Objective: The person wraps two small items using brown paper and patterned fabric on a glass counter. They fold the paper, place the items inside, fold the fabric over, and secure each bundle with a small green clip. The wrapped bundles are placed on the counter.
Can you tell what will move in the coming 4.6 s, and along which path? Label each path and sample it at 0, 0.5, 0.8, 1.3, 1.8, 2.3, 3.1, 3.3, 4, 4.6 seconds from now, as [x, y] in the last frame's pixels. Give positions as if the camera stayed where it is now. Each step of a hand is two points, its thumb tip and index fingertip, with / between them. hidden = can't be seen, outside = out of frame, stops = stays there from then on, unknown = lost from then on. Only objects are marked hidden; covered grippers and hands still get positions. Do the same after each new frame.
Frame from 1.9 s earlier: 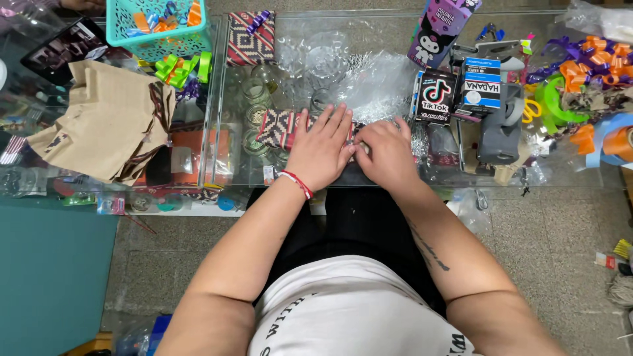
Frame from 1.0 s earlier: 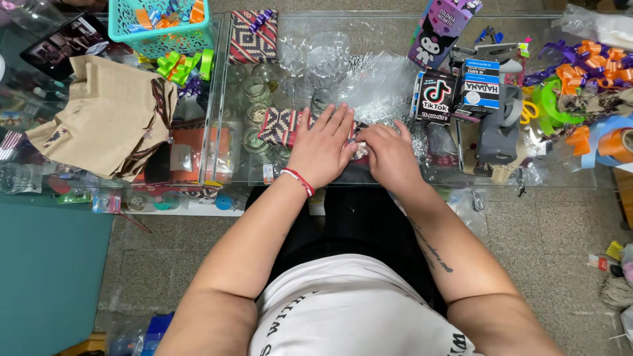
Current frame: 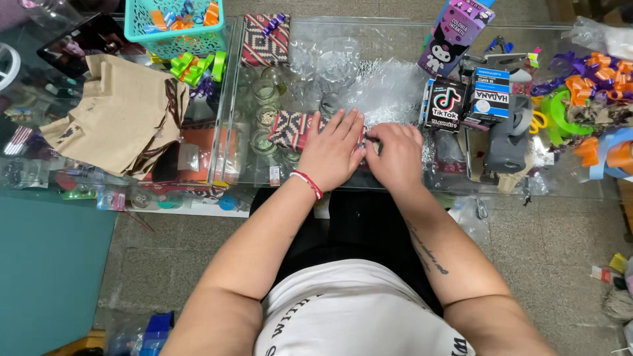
left hand: [365, 151]/[363, 118] [363, 158]/[368, 127] [346, 168]/[354, 155] [336, 177]/[341, 169] [333, 175]/[339, 170] [340, 180]/[337, 177] [339, 177]/[336, 178] [338, 177]/[336, 180] [338, 172]/[336, 170] [341, 167]/[342, 167]
right hand: [367, 145]/[370, 136] [377, 159]/[370, 154] [362, 183]/[358, 172] [354, 187]/[355, 183] [348, 177]/[347, 175] [347, 176]/[347, 171] [349, 176]/[349, 174] [351, 172]/[352, 172] [347, 168]/[346, 165] [366, 168]/[361, 163]

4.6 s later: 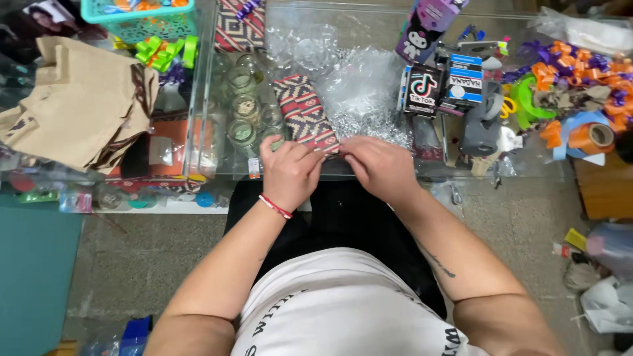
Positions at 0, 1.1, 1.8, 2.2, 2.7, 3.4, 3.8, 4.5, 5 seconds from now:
long parcel in red patterned wrapping: [306, 118] [312, 112] [310, 113] [309, 113] [309, 114] [305, 108] [306, 100] stops
left hand: [321, 155]/[322, 156] [321, 152]/[324, 152] [320, 152]/[322, 153] [320, 153]/[321, 155] [320, 155]/[320, 155] [312, 150]/[312, 149] [313, 133]/[313, 123] [302, 149]/[298, 149] [302, 144]/[300, 141]
right hand: [346, 156]/[341, 151] [499, 139]/[495, 137] [479, 158]/[478, 159] [474, 159]/[472, 159] [464, 168]/[463, 167] [325, 151]/[330, 134] [318, 146]/[321, 129] [316, 147]/[320, 112] [316, 148]/[319, 119]

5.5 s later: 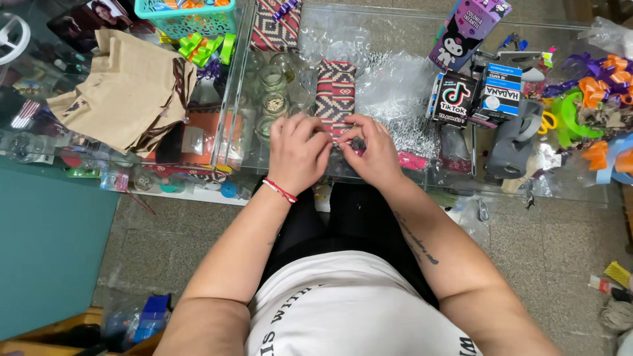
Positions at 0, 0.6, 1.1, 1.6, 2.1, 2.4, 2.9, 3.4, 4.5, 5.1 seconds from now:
long parcel in red patterned wrapping: [335, 100] [336, 99] [331, 111] [339, 118] stops
left hand: [330, 142]/[328, 141] [334, 141]/[331, 143] [292, 137]/[298, 124] [320, 112]/[303, 84] [323, 114]/[308, 90] [324, 114]/[312, 98] [332, 117]/[321, 95] stops
right hand: [341, 146]/[345, 121] [342, 145]/[344, 126] [338, 131]/[332, 104] [366, 138]/[365, 113] [375, 132]/[368, 107] [374, 130]/[369, 102] [372, 137]/[371, 121] [375, 131]/[375, 123] [374, 122]/[375, 120] [375, 116]/[374, 115]

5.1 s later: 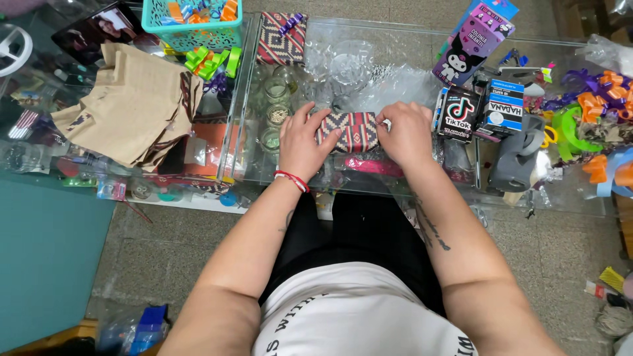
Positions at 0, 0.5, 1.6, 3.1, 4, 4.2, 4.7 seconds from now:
long parcel in red patterned wrapping: [348, 133] [347, 133] [339, 145] [334, 121] [338, 120] [342, 116] [346, 114]
left hand: [339, 131]/[329, 111] [337, 131]/[324, 107] [338, 137]/[336, 132] [338, 152]/[337, 153] [341, 153]/[342, 151] [349, 148]/[348, 148] [353, 148]/[352, 146]
right hand: [382, 128]/[381, 127] [395, 141]/[379, 135] [348, 184]/[345, 182] [350, 152]/[345, 140] [453, 162]/[449, 155] [529, 188]/[549, 176] [528, 178]/[522, 175]

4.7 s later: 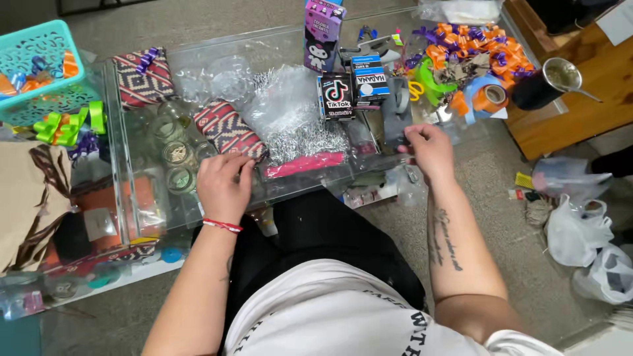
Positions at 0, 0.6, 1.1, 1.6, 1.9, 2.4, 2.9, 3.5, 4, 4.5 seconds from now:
left hand: [252, 161]/[250, 160] [252, 160]/[250, 159] [250, 160]/[248, 160] [249, 160]/[248, 161] [245, 167]/[246, 167] [237, 167]/[237, 164] [233, 156]/[230, 155] [226, 174]/[231, 171] [240, 181]/[241, 176] [235, 174]/[226, 157]
right hand: [408, 132]/[404, 131] [403, 141]/[400, 139] [402, 140]/[401, 138] [405, 148]/[406, 147] [296, 174]/[294, 163] [247, 168]/[235, 149] [249, 168]/[236, 152] [247, 168]/[234, 140] [252, 170]/[232, 144] [251, 170]/[233, 145]

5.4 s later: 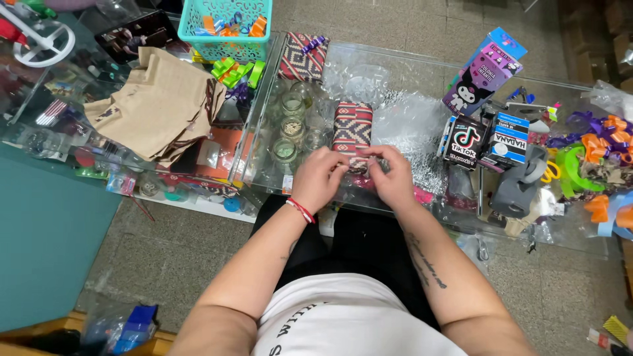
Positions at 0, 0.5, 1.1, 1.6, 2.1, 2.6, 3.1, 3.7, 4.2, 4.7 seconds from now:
long parcel in red patterned wrapping: [352, 136] [349, 130] [319, 130] [319, 132] [321, 131] [322, 132] [323, 131] [324, 135] [318, 133] [318, 133]
small green ribbon bow: [256, 73] [256, 73] [256, 73] [256, 73] [256, 73] [250, 65] [270, 73] [330, 124] [336, 144] [355, 151]
left hand: [345, 168]/[346, 165] [334, 162]/[335, 140] [305, 139]/[303, 128] [276, 125]/[274, 109] [257, 86]/[256, 72] [251, 75]/[252, 77] [260, 80]/[255, 79] [315, 125]/[318, 122] [332, 134]/[339, 129] [358, 143]/[359, 133]
right hand: [370, 161]/[362, 153] [361, 152]/[368, 138] [318, 174]/[313, 143] [325, 171]/[314, 149] [327, 170]/[315, 148] [328, 170]/[316, 149] [331, 170]/[319, 148] [328, 171]/[326, 151] [344, 156]/[340, 140] [363, 145]/[365, 137]

